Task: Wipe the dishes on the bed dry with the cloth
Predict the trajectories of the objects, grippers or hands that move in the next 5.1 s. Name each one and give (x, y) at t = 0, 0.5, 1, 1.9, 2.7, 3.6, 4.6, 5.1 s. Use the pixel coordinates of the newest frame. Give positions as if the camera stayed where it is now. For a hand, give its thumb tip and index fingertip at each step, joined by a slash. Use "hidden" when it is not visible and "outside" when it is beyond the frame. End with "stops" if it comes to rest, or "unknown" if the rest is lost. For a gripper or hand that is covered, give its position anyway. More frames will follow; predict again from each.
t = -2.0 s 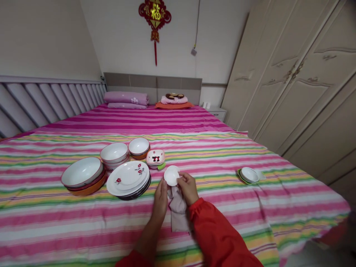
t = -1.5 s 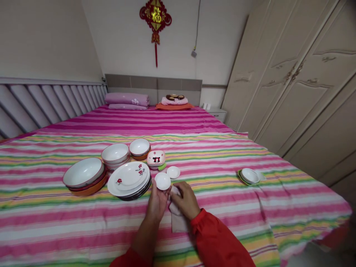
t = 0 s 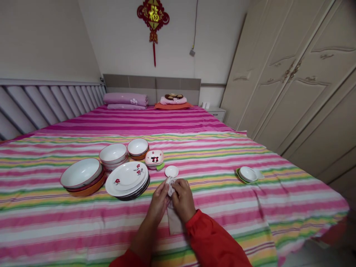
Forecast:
left hand: (168, 184)/(171, 180) (169, 184)/(172, 180) (172, 186)/(174, 179) (175, 189)/(177, 187) (164, 184)/(166, 184) (168, 185)/(169, 183) (169, 187)/(170, 183) (167, 185)/(169, 185)
right hand: (175, 192)/(168, 187) (178, 187)/(173, 179) (179, 181)/(175, 179) (182, 183)/(177, 178) (172, 186)/(171, 189) (172, 185)/(170, 187) (178, 185)/(174, 181) (171, 185)/(170, 187)

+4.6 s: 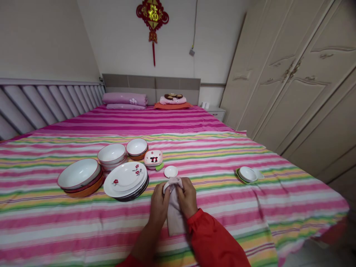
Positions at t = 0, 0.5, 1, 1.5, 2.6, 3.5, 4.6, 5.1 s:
small white dish: (166, 187) (164, 185) (165, 187) (166, 186) (167, 186) (168, 184) (173, 182) (165, 188)
left hand: (168, 187)/(170, 183) (166, 185)/(168, 185) (169, 187)/(170, 185) (169, 187)/(168, 182) (169, 185)/(172, 177) (166, 184)/(166, 176) (168, 187)/(167, 184) (172, 190)/(173, 187)
right hand: (177, 185)/(173, 182) (170, 185)/(169, 188) (178, 186)/(173, 181) (173, 184)/(172, 183) (177, 186)/(174, 181) (177, 191)/(167, 185) (183, 176)/(182, 177) (170, 189)/(166, 188)

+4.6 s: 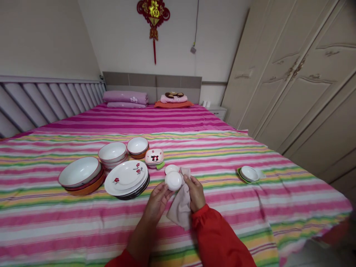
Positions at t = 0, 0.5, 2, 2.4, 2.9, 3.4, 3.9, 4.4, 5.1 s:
small white dish: (174, 181) (166, 187) (180, 189) (170, 187) (174, 183) (170, 184) (169, 181) (169, 187) (175, 182)
pale pink cloth: (181, 203) (173, 210) (180, 208) (175, 210) (179, 205) (175, 204) (174, 203) (174, 210) (179, 208)
left hand: (169, 185)/(167, 183) (173, 189)/(174, 186) (179, 193)/(182, 189) (177, 192)/(179, 190) (169, 185)/(170, 183) (170, 186)/(171, 182) (169, 185)/(169, 182) (175, 190)/(176, 187) (168, 184)/(167, 180)
right hand: (183, 175)/(183, 176) (171, 188)/(167, 186) (184, 177)/(181, 178) (175, 186)/(171, 184) (182, 178)/(179, 177) (177, 183)/(173, 179) (178, 184)/(173, 180) (176, 185)/(170, 181) (180, 177)/(178, 179)

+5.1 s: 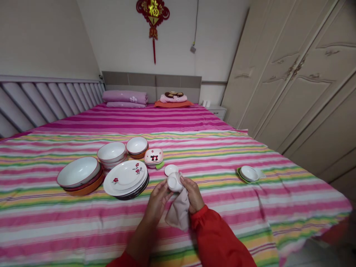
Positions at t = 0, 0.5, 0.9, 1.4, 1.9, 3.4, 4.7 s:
small white dish: (175, 182) (166, 182) (170, 187) (169, 182) (167, 181) (176, 186) (250, 174)
left hand: (168, 184)/(167, 180) (169, 184)/(170, 176) (170, 185)/(174, 184) (171, 186)/(169, 175) (166, 183)/(166, 173) (171, 184)/(179, 180) (184, 197)/(184, 190)
right hand: (180, 177)/(178, 179) (172, 186)/(166, 189) (175, 187)/(171, 187) (172, 189)/(170, 190) (173, 185)/(175, 191) (182, 180)/(184, 184) (255, 179)/(259, 182)

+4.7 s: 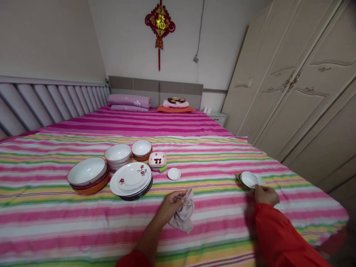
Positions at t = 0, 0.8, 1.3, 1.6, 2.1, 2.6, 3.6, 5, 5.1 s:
small white dish: (174, 174) (174, 174) (174, 174) (174, 174) (174, 174) (174, 174) (174, 184) (168, 183) (168, 183)
pale pink cloth: (183, 212) (183, 212) (183, 212) (182, 211) (178, 212) (178, 212) (178, 207) (173, 208) (174, 207)
left hand: (187, 200)/(187, 193) (187, 199)/(187, 193) (187, 199)/(187, 193) (181, 190)/(179, 189) (173, 185)/(172, 185) (171, 184)/(168, 180) (176, 186)/(173, 176) (166, 181)/(167, 175) (166, 181)/(167, 175)
right hand: (255, 185)/(258, 188) (253, 180)/(256, 183) (253, 176)/(257, 181) (198, 179)/(198, 183) (176, 175)/(179, 167) (175, 179)/(173, 181) (178, 183)/(176, 178) (168, 193)/(165, 185) (168, 194)/(166, 190)

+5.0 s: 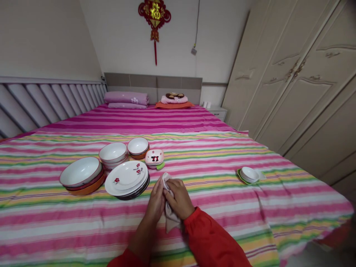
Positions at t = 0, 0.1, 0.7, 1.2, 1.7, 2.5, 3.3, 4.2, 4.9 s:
small white dish: (165, 181) (165, 181) (167, 183) (170, 183) (169, 180) (167, 179) (175, 187) (167, 180) (171, 181)
left hand: (163, 180)/(164, 173) (163, 180)/(164, 173) (173, 185)/(167, 175) (166, 182)/(165, 175) (171, 185)/(172, 179) (166, 181)/(165, 176) (175, 188)/(179, 184) (166, 182)/(164, 177) (166, 182)/(166, 175)
right hand: (165, 192)/(161, 183) (165, 193)/(163, 188) (175, 179)/(172, 178) (177, 180)/(178, 179) (174, 181)/(170, 177) (175, 181)/(173, 177) (179, 177)/(174, 175) (174, 184)/(168, 176) (178, 177)/(175, 177)

